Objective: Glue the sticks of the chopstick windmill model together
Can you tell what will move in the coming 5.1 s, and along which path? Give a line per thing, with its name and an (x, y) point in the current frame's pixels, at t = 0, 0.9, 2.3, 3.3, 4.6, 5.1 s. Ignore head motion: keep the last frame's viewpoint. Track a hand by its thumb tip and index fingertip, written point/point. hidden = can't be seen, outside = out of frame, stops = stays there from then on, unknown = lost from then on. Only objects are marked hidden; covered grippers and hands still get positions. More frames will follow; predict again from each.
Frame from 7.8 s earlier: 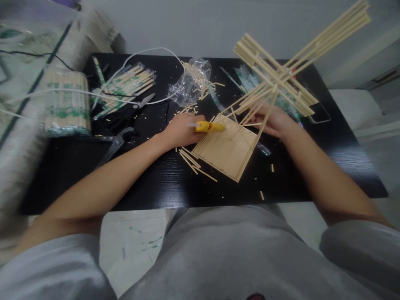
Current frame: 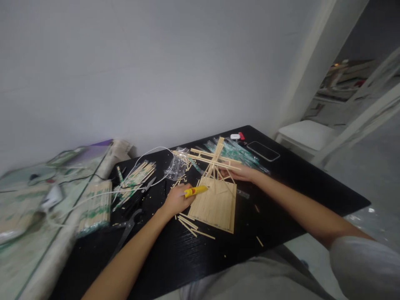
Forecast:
yellow hot glue gun: (194, 192) (196, 191) (196, 190) (200, 188) stops
left hand: (192, 194)/(189, 197) (195, 194)/(191, 196) (195, 194)/(192, 195) (196, 194)/(194, 192) stops

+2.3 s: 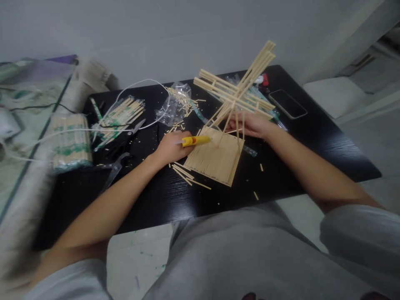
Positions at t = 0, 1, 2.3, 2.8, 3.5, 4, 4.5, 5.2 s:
left hand: (192, 145)/(188, 145) (193, 145)/(191, 143) (192, 145)/(192, 142) (193, 144)/(193, 141) (195, 145)/(194, 141) (195, 145)/(196, 141) (194, 145)/(193, 142) (192, 145)/(189, 145)

